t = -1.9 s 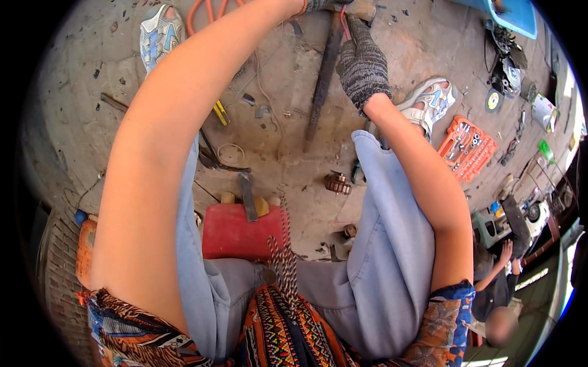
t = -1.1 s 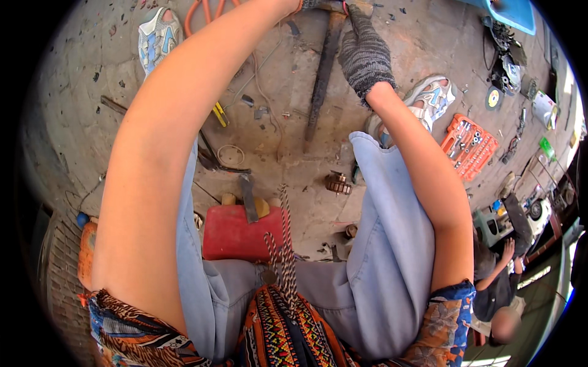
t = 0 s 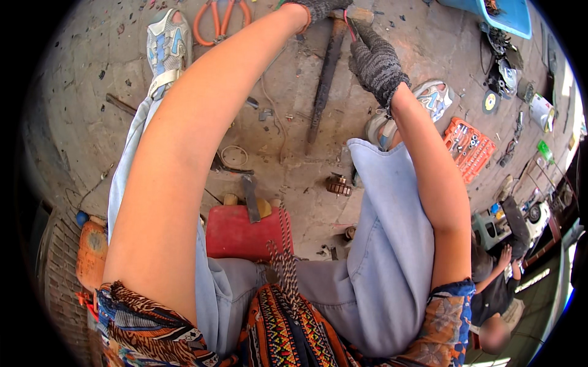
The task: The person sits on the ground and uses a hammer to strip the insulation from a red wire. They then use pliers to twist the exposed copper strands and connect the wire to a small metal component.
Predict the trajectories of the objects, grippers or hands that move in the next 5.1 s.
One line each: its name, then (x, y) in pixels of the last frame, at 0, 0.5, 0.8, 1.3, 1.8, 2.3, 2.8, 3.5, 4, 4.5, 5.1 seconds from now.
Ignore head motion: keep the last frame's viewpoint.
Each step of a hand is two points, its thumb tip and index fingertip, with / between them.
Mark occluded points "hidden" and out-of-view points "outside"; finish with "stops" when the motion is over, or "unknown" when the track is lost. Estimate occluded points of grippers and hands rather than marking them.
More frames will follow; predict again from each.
red insulated wire: (346, 18) (343, 11) (347, 22) (348, 31) (344, 25) (347, 29) (346, 27) (348, 28) (352, 22) (350, 30) (351, 30)
right hand: (351, 42)/(348, 26) (350, 37)/(348, 19) (352, 31)/(350, 14) (353, 42)/(350, 23) (354, 25)/(353, 9) (357, 23)/(357, 6) (356, 37)/(354, 15) (351, 30)/(353, 9) (362, 40)/(361, 19) stops

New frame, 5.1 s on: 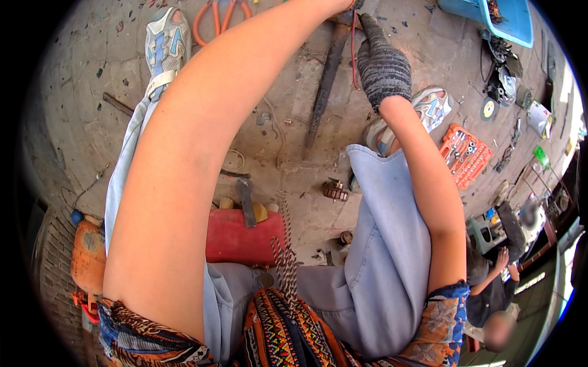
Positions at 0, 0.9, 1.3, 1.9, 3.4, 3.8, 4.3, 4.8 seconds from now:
red insulated wire: (354, 35) (354, 38) (352, 37) (356, 40) (346, 31) (347, 31) (348, 21) (348, 27)

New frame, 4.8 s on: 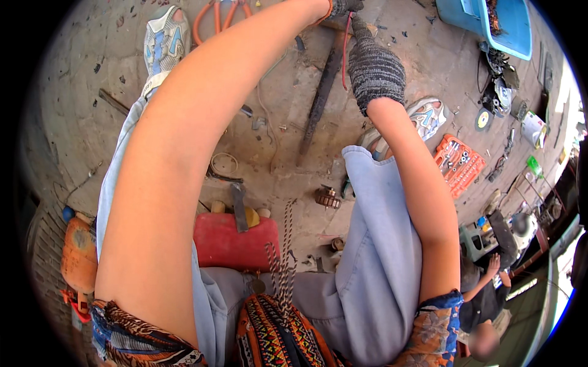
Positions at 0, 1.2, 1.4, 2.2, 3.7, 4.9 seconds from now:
red insulated wire: (346, 35) (342, 29) (343, 30) (360, 34) (352, 26) (352, 26)
right hand: (362, 51)/(358, 27) (347, 69)/(343, 47) (365, 60)/(363, 36) (365, 52)/(365, 29) (359, 55)/(361, 29) (356, 49)/(359, 28)

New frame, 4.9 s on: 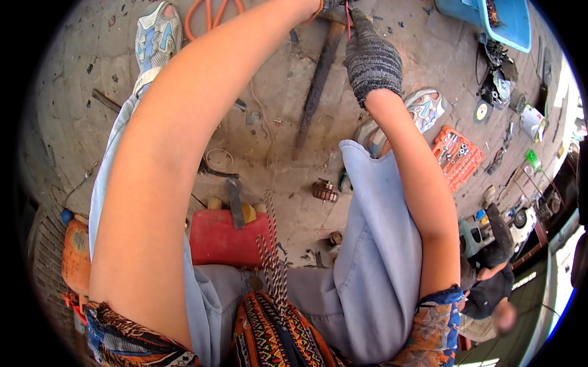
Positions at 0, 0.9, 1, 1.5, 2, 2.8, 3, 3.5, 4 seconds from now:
right hand: (353, 39)/(355, 18) (355, 44)/(357, 31) (356, 41)/(357, 30) (351, 39)/(352, 26) (364, 41)/(361, 27) (354, 36)/(354, 16) (348, 36)/(351, 25) (354, 39)/(356, 14) (353, 54)/(353, 32)

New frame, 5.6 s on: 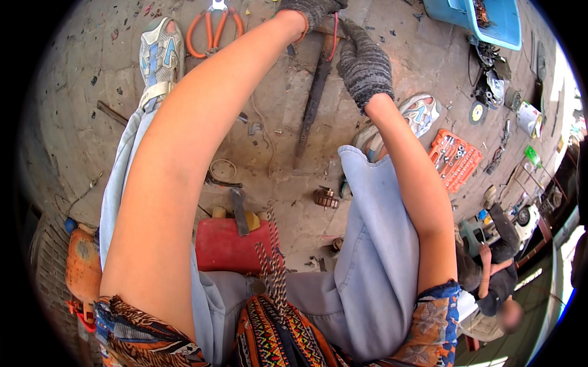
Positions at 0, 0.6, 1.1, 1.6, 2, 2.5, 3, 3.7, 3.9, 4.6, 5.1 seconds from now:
small metal knife blade: (342, 24) (340, 23) (341, 22) (341, 21) (342, 28) (344, 36) (340, 35) hidden hidden hidden hidden
left hand: (337, 8)/outside (337, 7)/outside (337, 5)/outside (337, 6)/outside (331, 2)/outside (344, 8)/outside (341, 12)/outside (343, 13)/(341, 3) stops
right hand: (347, 41)/(345, 21) (342, 42)/(346, 24) (338, 36)/(346, 25) (345, 42)/(346, 25) (335, 57)/(335, 36) (352, 59)/(348, 37) (353, 62)/(348, 40) (350, 55)/(348, 32) (349, 52)/(347, 30) (348, 59)/(345, 32) (350, 62)/(346, 35)

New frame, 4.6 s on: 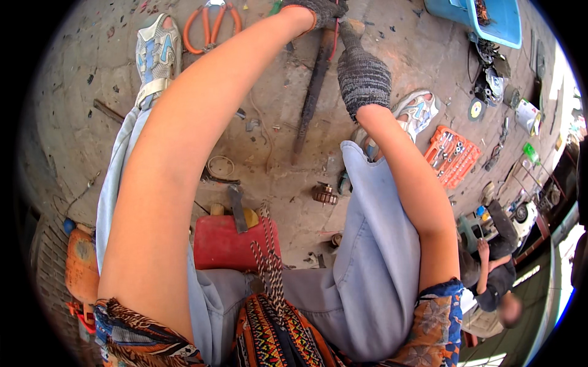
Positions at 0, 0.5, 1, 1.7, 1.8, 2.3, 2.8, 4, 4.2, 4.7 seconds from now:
red insulated wire: (337, 26) (336, 28) (336, 24) (335, 18) (334, 19) outside outside (337, 1) stops
small metal knife blade: hidden hidden hidden (340, 38) (342, 41) outside (349, 59) (335, 37) (334, 36) (336, 32)
right hand: (346, 55)/(344, 28) (349, 57)/(345, 31) (349, 48)/(346, 26) (346, 60)/(344, 40) (347, 59)/(348, 40) outside (328, 54)/(338, 55) (334, 50)/(341, 35) stops

